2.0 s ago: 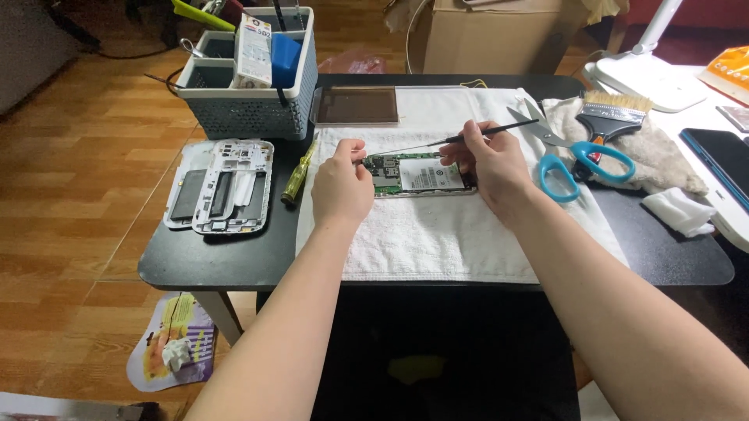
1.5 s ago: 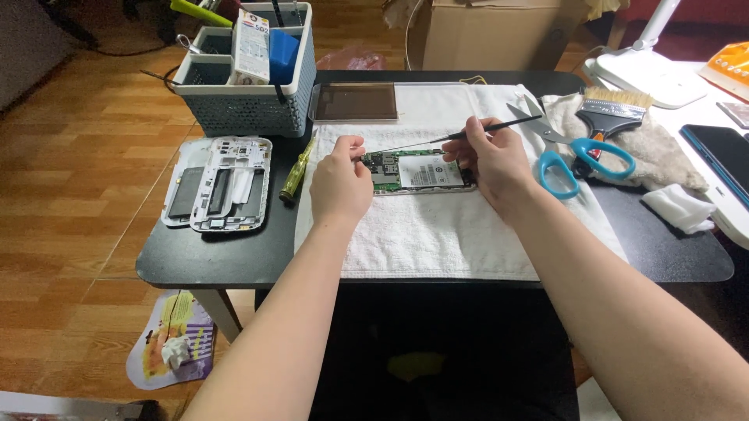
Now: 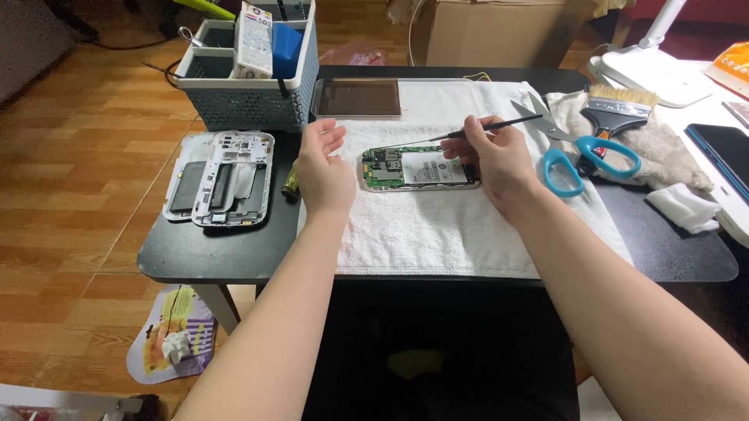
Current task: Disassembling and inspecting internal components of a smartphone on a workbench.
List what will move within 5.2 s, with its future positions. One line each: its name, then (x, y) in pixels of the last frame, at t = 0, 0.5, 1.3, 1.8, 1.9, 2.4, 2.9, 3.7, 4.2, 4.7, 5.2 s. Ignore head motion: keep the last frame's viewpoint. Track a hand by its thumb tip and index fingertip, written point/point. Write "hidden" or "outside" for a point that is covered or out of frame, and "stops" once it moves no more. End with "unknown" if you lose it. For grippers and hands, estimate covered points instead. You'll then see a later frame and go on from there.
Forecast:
thin black-handled precision screwdriver: (458, 133) (470, 138) (465, 138) (465, 138) (463, 138) (470, 134) (503, 137) (484, 156) (485, 155) (486, 155) (501, 144)
left hand: (327, 158)/(334, 125) (326, 156)/(337, 129) (331, 158)/(340, 130) (334, 158)/(341, 130) (334, 158)/(341, 130) (341, 160)/(348, 134) (371, 159)/(362, 137) (344, 166)/(358, 133) (344, 169)/(358, 134) (347, 166)/(358, 132) (348, 164)/(354, 134)
right hand: (466, 115)/(464, 130) (473, 114)/(468, 132) (466, 114)/(460, 135) (469, 113)/(462, 134) (467, 113)/(462, 134) (478, 113)/(472, 132) (516, 119)/(513, 133) (483, 148)/(480, 154) (484, 146)/(482, 153) (481, 146)/(480, 154) (504, 135)/(500, 136)

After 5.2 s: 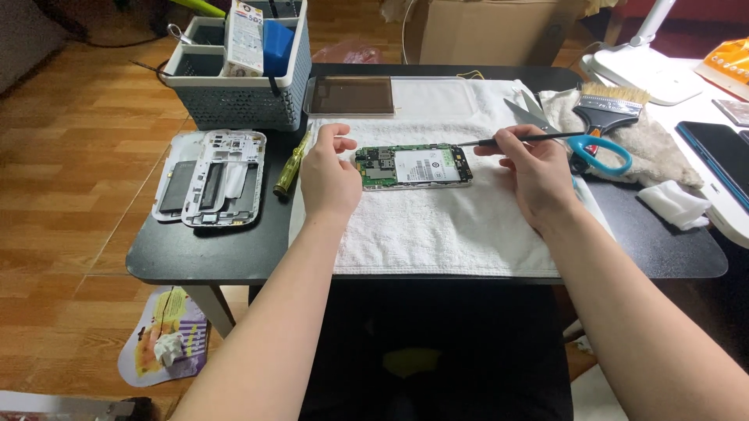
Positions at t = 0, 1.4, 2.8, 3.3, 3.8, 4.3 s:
thin black-handled precision screwdriver: (494, 141) (562, 132) (571, 135) (592, 142) stops
left hand: (341, 162)/(347, 132) (354, 157)/(367, 136) (352, 158)/(355, 135) stops
right hand: (496, 133)/(493, 134) (577, 122)/(553, 131) (589, 122)/(558, 137) (617, 122)/(590, 143) (616, 124)/(589, 140) (621, 129)/(597, 142)

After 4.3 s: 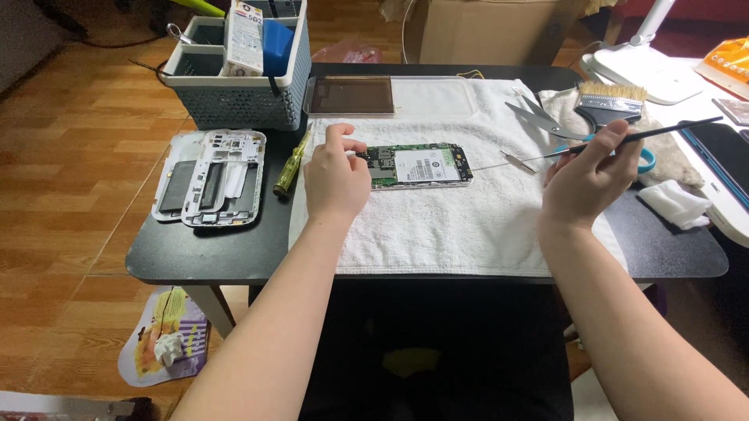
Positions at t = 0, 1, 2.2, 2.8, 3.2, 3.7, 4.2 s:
thin black-handled precision screwdriver: (594, 144) (594, 147) (304, 200) (280, 190) stops
left hand: (352, 160)/(354, 133) (354, 159)/(355, 133) (310, 196)/(315, 205) (229, 163)/(228, 164) (358, 157)/(360, 158) (391, 158)/(392, 149) (391, 157)/(392, 148)
right hand: (621, 128)/(597, 142) (619, 131)/(594, 150) (379, 183)/(358, 129) (463, 149)/(462, 145) (451, 148)/(456, 143) (455, 154)/(453, 142) (457, 152)/(456, 145)

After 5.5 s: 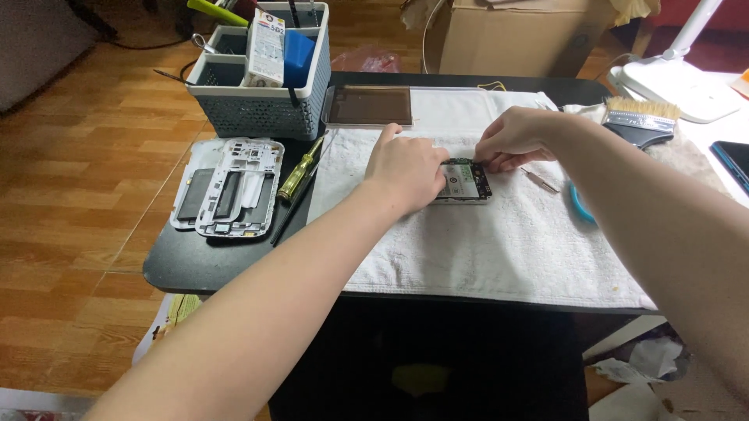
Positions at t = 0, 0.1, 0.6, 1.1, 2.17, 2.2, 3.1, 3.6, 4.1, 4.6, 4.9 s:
left hand: (438, 170)/(439, 166) (438, 171)/(438, 167) (439, 172)/(439, 167) (442, 173)/(439, 165) (450, 176)/(442, 162) (452, 174)/(443, 161) (442, 166)/(426, 153) (449, 181)/(443, 169) (446, 171)/(441, 161) (446, 174)/(444, 163) (447, 176)/(439, 167)
right hand: (471, 160)/(475, 158) (471, 160)/(475, 160) (476, 162)/(476, 161) (476, 163)/(476, 161) (396, 111)/(398, 102) (376, 106)/(375, 93) (287, 87)/(290, 73) (427, 102)/(428, 94) (461, 159)/(459, 156) (465, 166)/(460, 162) (467, 162)/(461, 162)

